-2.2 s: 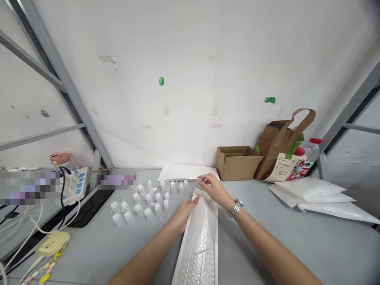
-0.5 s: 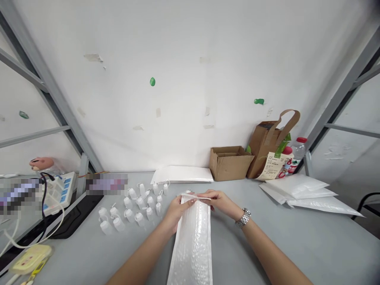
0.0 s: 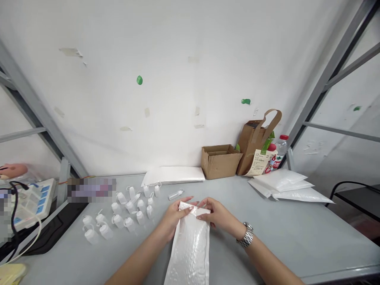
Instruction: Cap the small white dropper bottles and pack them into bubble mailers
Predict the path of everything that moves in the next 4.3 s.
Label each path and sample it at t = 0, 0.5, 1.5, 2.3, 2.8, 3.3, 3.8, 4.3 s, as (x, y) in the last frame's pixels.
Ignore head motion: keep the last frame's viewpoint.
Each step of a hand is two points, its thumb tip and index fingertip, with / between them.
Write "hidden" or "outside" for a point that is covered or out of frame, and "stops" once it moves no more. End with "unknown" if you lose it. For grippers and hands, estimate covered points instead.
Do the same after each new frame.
white bubble mailer: (190, 247) (317, 169) (281, 176) stops
white bubble mailer: (175, 174) (175, 174) (170, 174) (205, 233) (192, 251) (187, 242) (183, 241) (180, 241)
small white dropper bottle: (175, 195) (175, 195) (175, 195) hidden hidden (195, 175) (199, 186) (196, 190)
left hand: (194, 207)/(194, 198) (185, 196)/(188, 195) (180, 194)/(182, 195) (184, 194)/(189, 193) (199, 248)/(203, 231) (193, 217)/(194, 208) (191, 210)/(189, 204) (191, 206)/(188, 200)
right hand: (197, 215)/(196, 206) (327, 192)/(336, 173) (189, 178)/(191, 175) (216, 221)/(231, 234) (175, 202)/(165, 202) (195, 175)/(194, 168) (199, 186)/(200, 179) (195, 189)/(196, 184)

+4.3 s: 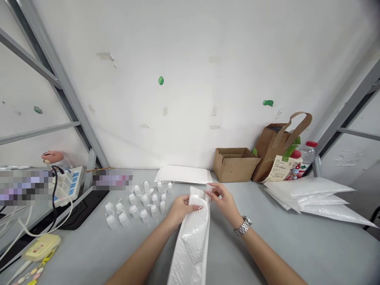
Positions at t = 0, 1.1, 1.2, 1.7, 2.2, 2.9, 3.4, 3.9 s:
small white dropper bottle: (169, 188) (169, 188) (169, 188) (169, 188) (169, 188) (169, 188) (169, 188) (183, 180)
left hand: (204, 206)/(200, 201) (194, 193)/(196, 199) stops
right hand: (208, 190)/(209, 185) (204, 196)/(207, 194) (205, 195)/(207, 198) (203, 195)/(213, 207) (197, 206)/(199, 202) (199, 206)/(207, 210) (180, 179)/(179, 174) (188, 172)/(187, 175)

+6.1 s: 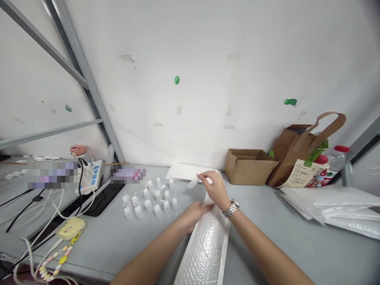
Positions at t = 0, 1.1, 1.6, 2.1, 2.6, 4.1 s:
white bubble mailer: (205, 245) (216, 238) (216, 234) (222, 232) hidden (289, 196)
right hand: (199, 177)/(198, 179) (215, 192)/(219, 200) (222, 189)/(220, 190) (229, 195)/(226, 188) unknown

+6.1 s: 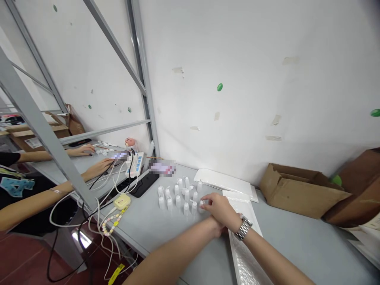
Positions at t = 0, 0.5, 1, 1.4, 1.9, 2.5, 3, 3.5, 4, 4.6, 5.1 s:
white bubble mailer: (246, 241) (246, 246) (245, 251) (239, 257) (232, 252) (230, 253) (240, 264) (237, 255) (238, 255) (230, 253) (236, 255)
small white dropper bottle: (202, 206) (202, 206) (229, 192) (270, 209) (264, 215) hidden hidden hidden hidden hidden hidden
small white dropper bottle: (199, 186) (199, 186) (199, 186) (199, 186) (199, 186) (199, 186) (199, 186) (228, 190) (260, 216) hidden hidden
right hand: (203, 205)/(200, 201) (202, 208)/(201, 202) (231, 193)/(229, 193) (267, 209)/(264, 202) (260, 215)/(258, 211) (253, 213)/(255, 225) (207, 186)/(208, 176) (232, 181)/(226, 183) (262, 205)/(263, 210) (245, 211)/(252, 229) (192, 201)/(194, 199)

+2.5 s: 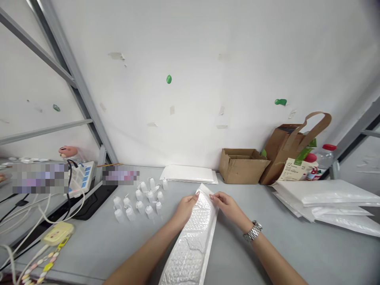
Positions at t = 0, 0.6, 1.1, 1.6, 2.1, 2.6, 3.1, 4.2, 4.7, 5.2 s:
white bubble mailer: (192, 239) (202, 244) (199, 238) (198, 238) (193, 239) (198, 239) (196, 239) (199, 231) (201, 233) (208, 241)
small white dropper bottle: (165, 184) (165, 184) (190, 181) (217, 195) hidden hidden hidden hidden hidden hidden
small white dropper bottle: (159, 208) (159, 208) (159, 208) (159, 208) (159, 208) (159, 208) (193, 186) hidden hidden hidden
left hand: (200, 193)/(199, 205) (206, 200)/(208, 201) (201, 195)/(204, 203) (206, 198)/(208, 207) (201, 194)/(204, 203) (199, 187)/(192, 186) (201, 192)/(205, 203) (197, 189)/(201, 197) (209, 203)/(209, 202) (202, 193)/(201, 205)
right hand: (211, 195)/(214, 205) (170, 182)/(171, 172) (191, 172)/(187, 175) (217, 186)/(219, 190) (205, 195)/(212, 209) (154, 203)/(157, 200) (201, 180)/(200, 182) (214, 190)/(215, 191) (219, 186)/(209, 192) (210, 196)/(209, 203)

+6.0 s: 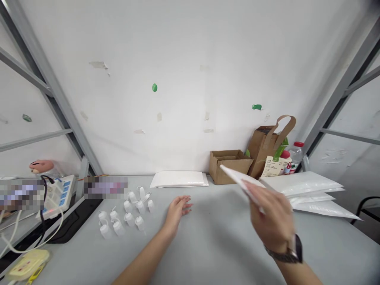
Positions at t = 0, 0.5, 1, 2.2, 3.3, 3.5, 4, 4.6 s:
white bubble mailer: (243, 182) (239, 195) stops
white bubble mailer: (178, 179) (178, 179) (178, 181) (197, 243) (189, 246) (188, 252) (190, 262) (193, 269)
small white dropper bottle: (151, 206) (151, 206) (151, 206) (162, 195) hidden hidden hidden hidden
small white dropper bottle: (140, 223) (140, 223) (140, 223) (140, 223) (140, 223) (138, 224) (135, 226) (173, 210)
left hand: (188, 196)/(190, 198) (187, 200)/(189, 199) (185, 197)/(186, 197) (190, 202)/(193, 200) (188, 197)/(191, 206) (154, 215)/(150, 208) (142, 218)/(141, 213) (173, 202)/(172, 202)
right hand: (248, 198)/(243, 187) (200, 193)/(200, 183) (200, 180)/(199, 178) (164, 190)/(164, 190) (199, 198)/(195, 201) (194, 207)/(190, 214) (189, 214)/(189, 222) (183, 227)/(183, 226)

